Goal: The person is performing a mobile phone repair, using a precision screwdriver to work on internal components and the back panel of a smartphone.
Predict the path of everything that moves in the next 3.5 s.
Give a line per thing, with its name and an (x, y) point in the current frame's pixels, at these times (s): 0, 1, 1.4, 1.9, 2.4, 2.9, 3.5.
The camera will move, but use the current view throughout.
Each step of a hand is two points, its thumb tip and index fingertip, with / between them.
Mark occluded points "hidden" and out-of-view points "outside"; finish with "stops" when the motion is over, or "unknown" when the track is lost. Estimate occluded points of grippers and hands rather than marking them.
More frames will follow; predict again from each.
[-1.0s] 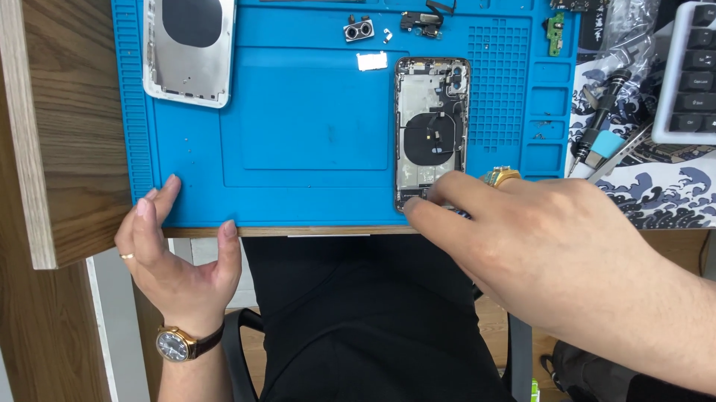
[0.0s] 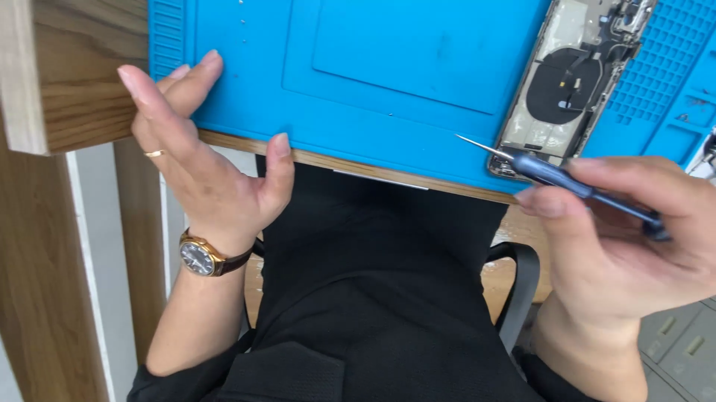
blue precision screwdriver: (568, 184) (596, 194) (638, 192) (655, 195) (641, 198) (662, 209) (693, 198)
left hand: (282, 137)/(134, 85) (286, 128)/(157, 69) (288, 124)/(159, 58) (291, 124)/(173, 53) (288, 122)/(160, 48) (288, 124)/(156, 52) (297, 117)/(177, 47)
right hand: (538, 181)/(576, 169) (574, 179)/(600, 182) (624, 180)/(644, 181) (649, 185)/(669, 170) (625, 205)/(648, 179) (652, 207)/(661, 190) (680, 206)/(677, 184)

